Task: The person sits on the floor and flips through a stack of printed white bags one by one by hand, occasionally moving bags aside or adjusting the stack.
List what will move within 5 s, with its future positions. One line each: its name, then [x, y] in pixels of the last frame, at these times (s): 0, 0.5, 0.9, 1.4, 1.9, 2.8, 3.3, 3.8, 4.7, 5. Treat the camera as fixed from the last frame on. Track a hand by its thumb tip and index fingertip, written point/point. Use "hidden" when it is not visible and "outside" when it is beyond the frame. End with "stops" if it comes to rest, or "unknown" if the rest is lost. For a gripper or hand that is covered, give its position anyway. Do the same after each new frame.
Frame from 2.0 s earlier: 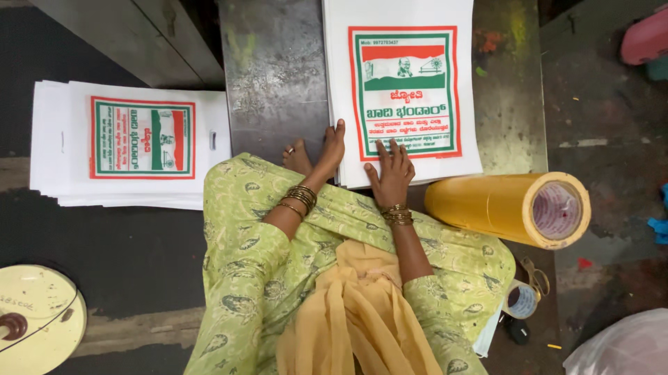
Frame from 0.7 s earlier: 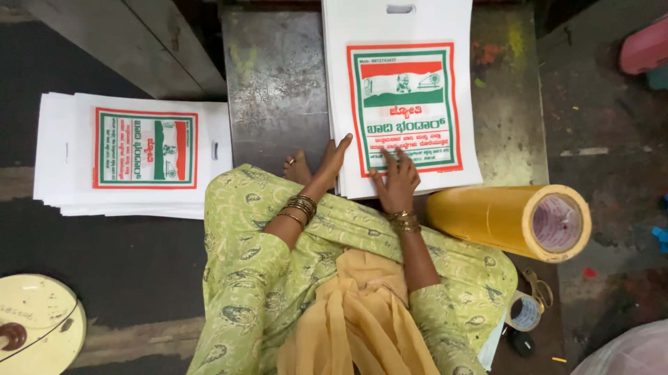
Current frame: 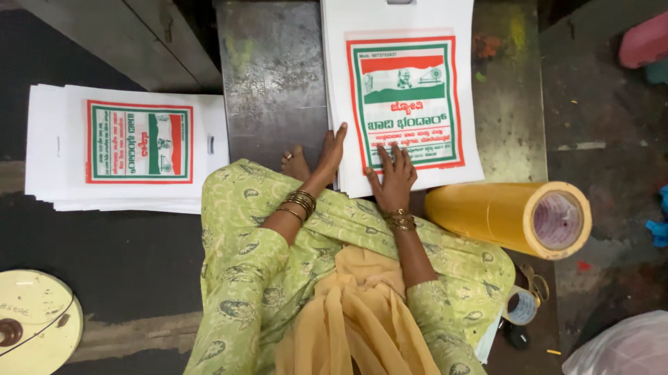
bundle of printed white bags: [403, 96] [403, 94] [404, 92] [457, 85] [80, 206] [101, 278] [106, 252] [114, 209] [126, 142] [126, 142]
stack of printed white bags: hidden hidden hidden [394, 150] [390, 107] [405, 108] [383, 105] [379, 92] [404, 106] [401, 112]
left hand: [344, 125]/[340, 131] [346, 123]/[338, 129] [350, 124]/[342, 123] [357, 59]/[319, 35] [52, 244]/[39, 229] [13, 341]/[30, 316] [20, 286]/outside unknown
right hand: [366, 171]/[380, 149] [371, 149]/[383, 127] [368, 156]/[382, 130] [372, 184]/[389, 161] [357, 135]/[373, 107] [369, 120]/[386, 93] [378, 171]/[388, 152] [366, 113]/[384, 90] [379, 140]/[396, 119] [366, 134]/[377, 110]

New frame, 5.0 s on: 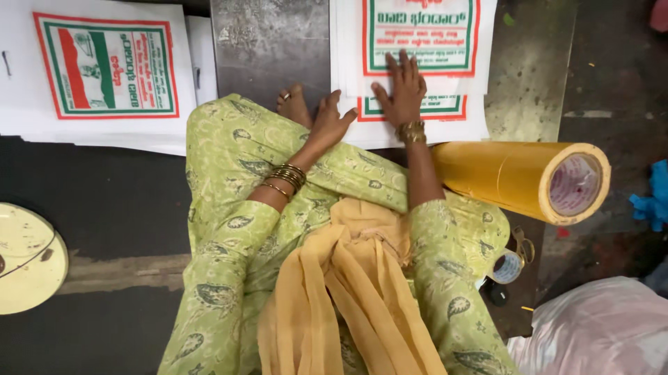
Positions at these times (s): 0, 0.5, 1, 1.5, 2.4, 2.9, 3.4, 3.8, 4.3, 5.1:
stack of printed white bags: [415, 60] [415, 50] [420, 40] [415, 53] [414, 49] [419, 58] [416, 54] [416, 53] [416, 48] [417, 57]
left hand: [357, 106]/[339, 87] [351, 94]/[342, 83] [343, 89]/[343, 85] [343, 83]/[342, 84] [342, 81]/[344, 80] [344, 83]/[344, 83] [343, 80]/[340, 78] [340, 75]/[340, 75] [339, 75]/[339, 75] [337, 80]/[338, 80]
right hand: [374, 83]/[389, 56] [383, 118]/[390, 105] [378, 72]/[394, 47] [378, 126]/[389, 105] [375, 131]/[388, 109] [394, 72]/[409, 50] [374, 120]/[389, 97] [380, 117]/[390, 100] [376, 103]/[392, 76] [381, 70]/[401, 42]

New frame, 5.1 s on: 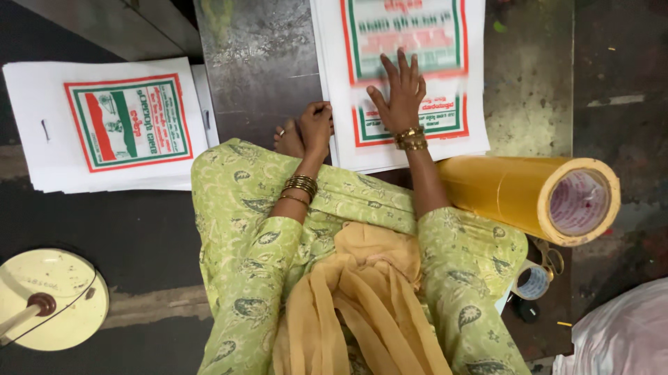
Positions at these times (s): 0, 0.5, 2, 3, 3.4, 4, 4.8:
left hand: [329, 106]/[330, 106] [332, 108]/[334, 108] [349, 127]/[338, 117] [347, 121]/[337, 116] [348, 120]/[337, 114] [359, 121]/[333, 100] [347, 109]/[327, 95]
right hand: [368, 93]/[384, 63] [365, 135]/[380, 112] [368, 99]/[388, 70] [367, 96]/[390, 64] [365, 139]/[380, 110] [375, 102]/[391, 75] [368, 141]/[382, 114]

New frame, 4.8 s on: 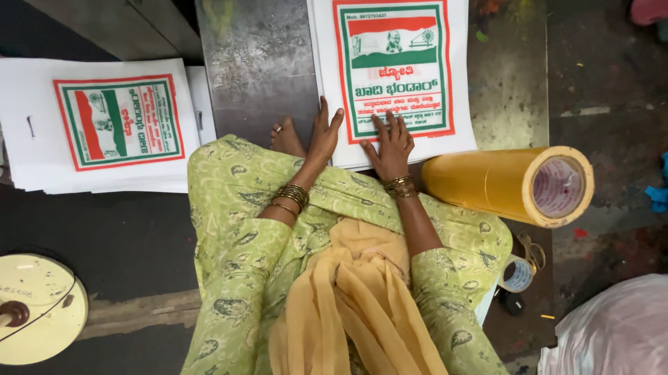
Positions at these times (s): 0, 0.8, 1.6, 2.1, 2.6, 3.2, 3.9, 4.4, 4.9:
left hand: [342, 110]/[322, 97] [335, 110]/[322, 102] [335, 109]/[325, 105] [343, 120]/[334, 119] [338, 111]/[331, 115] [342, 117]/[332, 116] [335, 111]/[329, 111] [338, 110]/[331, 107] [336, 110]/[327, 105]
right hand: [361, 141]/[375, 116] [361, 148]/[374, 124] [361, 123]/[376, 97] [367, 135]/[377, 120] [365, 103]/[380, 77] [363, 117]/[377, 94] [366, 135]/[380, 111] [376, 99]/[398, 71] [368, 133]/[382, 110]

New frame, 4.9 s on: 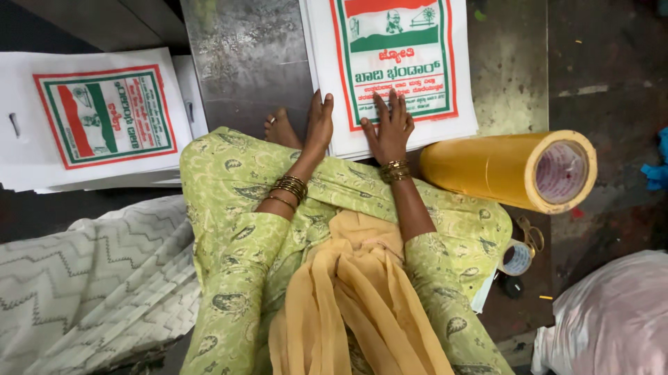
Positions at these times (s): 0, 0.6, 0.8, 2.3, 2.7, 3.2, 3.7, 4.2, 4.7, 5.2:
left hand: [329, 96]/[319, 90] [333, 96]/[321, 92] [332, 95]/[321, 90] [327, 105]/[320, 104] [334, 97]/[321, 91] [330, 99]/[319, 94] [336, 100]/[324, 95] [335, 102]/[323, 96] [334, 100]/[323, 94] [334, 100]/[322, 91]
right hand: [362, 119]/[377, 95] [364, 75]/[385, 45] [361, 92]/[379, 62] [361, 134]/[378, 111] [367, 79]/[389, 48] [365, 133]/[380, 107] [372, 92]/[389, 66] [366, 126]/[383, 101] [367, 86]/[387, 57] [365, 117]/[382, 92]

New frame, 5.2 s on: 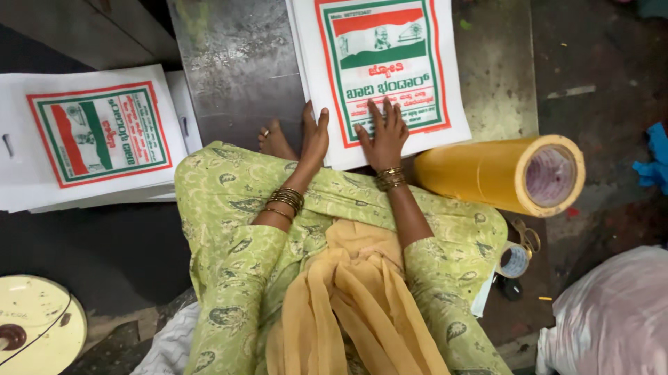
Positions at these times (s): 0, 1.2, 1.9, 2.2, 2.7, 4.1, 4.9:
stack of printed white bags: [382, 73] [379, 67] [381, 65] [380, 68] [382, 73] [383, 57] [382, 66]
left hand: [324, 110]/[313, 101] [323, 108]/[305, 97] [324, 106]/[306, 100] [322, 108]/[305, 100] [326, 109]/[313, 101] [376, 138]/[375, 135] [369, 143]/[362, 136]
right hand: [356, 126]/[371, 101] [360, 127]/[372, 108] [356, 110]/[373, 80] [357, 132]/[370, 108] [360, 102]/[377, 74] [374, 115]/[376, 98] [369, 78]/[378, 57]

